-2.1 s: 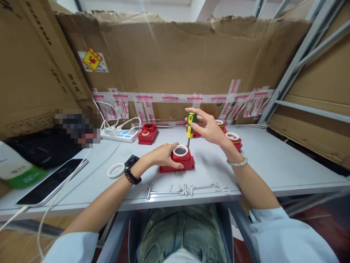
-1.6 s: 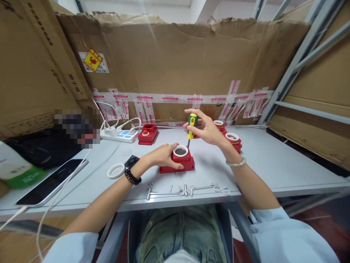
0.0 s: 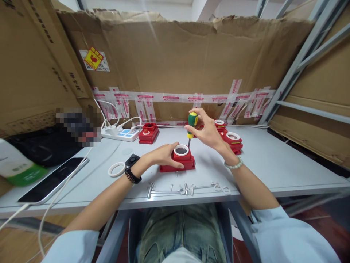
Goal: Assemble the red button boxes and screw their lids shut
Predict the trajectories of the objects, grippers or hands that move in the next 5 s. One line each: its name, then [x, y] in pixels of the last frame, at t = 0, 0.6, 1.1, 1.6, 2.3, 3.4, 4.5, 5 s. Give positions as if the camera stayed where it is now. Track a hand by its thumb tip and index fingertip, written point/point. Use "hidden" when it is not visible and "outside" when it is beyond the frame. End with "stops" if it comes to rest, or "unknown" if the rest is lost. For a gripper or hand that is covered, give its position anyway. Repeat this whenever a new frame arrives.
green and yellow screwdriver: [191, 128] [182, 152] [180, 152] [193, 137] [200, 132] [193, 132] [191, 134] [195, 134]
small silver screw: hidden [182, 174] [177, 173] [183, 161] [189, 155] hidden hidden hidden
right hand: [187, 127]/[189, 114] [178, 149]/[177, 136] [176, 152]/[174, 140] [189, 136]/[192, 123] [197, 128]/[202, 117] [191, 127]/[191, 113] [184, 130]/[187, 118] [189, 127]/[191, 115]

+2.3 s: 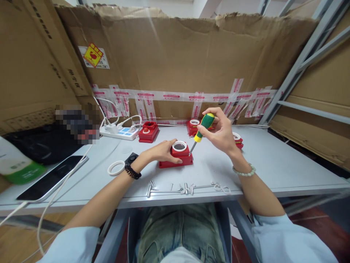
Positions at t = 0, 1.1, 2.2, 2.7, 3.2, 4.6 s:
green and yellow screwdriver: [201, 131] [194, 131] [192, 133] [196, 133] stops
right hand: [198, 128]/[203, 116] [192, 126]/[192, 112] [184, 129]/[188, 117] [189, 126]/[192, 114] [189, 131]/[190, 113] [192, 130]/[190, 115]

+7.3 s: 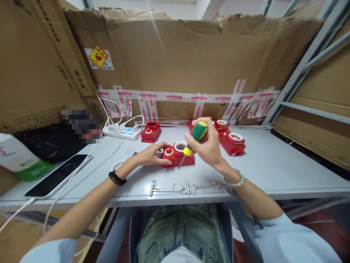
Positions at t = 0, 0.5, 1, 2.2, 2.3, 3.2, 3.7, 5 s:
green and yellow screwdriver: [192, 142] [179, 156] [198, 131] [189, 128] [189, 128] [182, 129] stops
red button box with white ring: [177, 156] [173, 157] [185, 157] [193, 158] stops
small silver screw: [174, 186] [173, 186] [178, 152] [178, 149] [178, 149] hidden hidden hidden
left hand: [170, 163]/[172, 150] [170, 162]/[171, 150] [179, 165]/[180, 150] [187, 167]/[184, 146] stops
right hand: [185, 136]/[194, 128] [172, 152]/[178, 143] [192, 123]/[202, 117] [184, 123]/[191, 116] [183, 124]/[191, 116] [175, 125]/[179, 116] [180, 122]/[176, 109] [180, 127]/[177, 111]

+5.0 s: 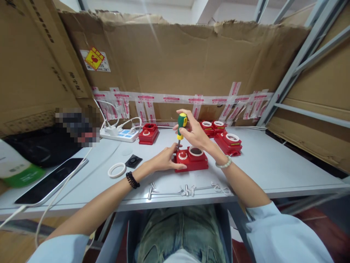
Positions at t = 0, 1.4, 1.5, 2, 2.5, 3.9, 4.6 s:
green and yellow screwdriver: [181, 129] [181, 131] [181, 131] [182, 131] [182, 130] [179, 160] [178, 161]
left hand: [185, 168]/[183, 150] [186, 168]/[183, 150] [185, 168]/[183, 150] [185, 168]/[183, 149] [186, 168]/[183, 150] [183, 166]/[182, 159] [182, 165]/[182, 158]
right hand: [179, 128]/[176, 113] [178, 130]/[177, 115] [178, 129]/[177, 115] [180, 129]/[179, 113] [180, 132]/[177, 111] [172, 157]/[170, 144] [172, 160]/[169, 147]

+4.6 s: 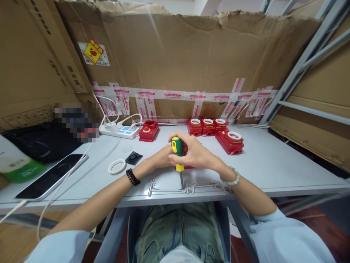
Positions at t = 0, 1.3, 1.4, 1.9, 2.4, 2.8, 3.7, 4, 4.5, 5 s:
green and yellow screwdriver: [178, 159] [185, 144] [186, 142] [193, 132] [194, 132] [194, 132] [191, 135] [192, 135] [189, 135] [182, 137]
small silver screw: [181, 189] [179, 173] [180, 171] [181, 155] [180, 156] [180, 156] [180, 158] [181, 158] hidden hidden
left hand: [182, 163]/[183, 156] [186, 165]/[184, 148] [185, 165]/[185, 146] [186, 166]/[184, 146] [186, 166]/[184, 146] [186, 166]/[184, 146] [186, 166]/[184, 147] [186, 165]/[184, 147] [186, 165]/[184, 148] [186, 164]/[182, 153]
right hand: [172, 158]/[170, 144] [179, 139]/[182, 128] [181, 136]/[185, 125] [188, 126]/[195, 116] [190, 124]/[196, 115] [190, 124]/[195, 115] [187, 128]/[192, 119] [188, 128]/[193, 119] [183, 129]/[188, 118] [182, 133]/[174, 118]

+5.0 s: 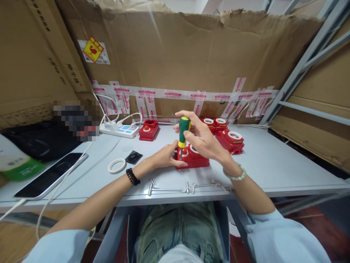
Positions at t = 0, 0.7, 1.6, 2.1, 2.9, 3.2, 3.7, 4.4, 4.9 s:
right hand: [183, 132]/[175, 117] [180, 132]/[180, 114] [178, 132]/[184, 122] [179, 136]/[177, 122] [179, 136]/[179, 124] [180, 136]/[179, 124] [173, 133]/[180, 123] [171, 135]/[177, 114] [172, 138]/[181, 125]

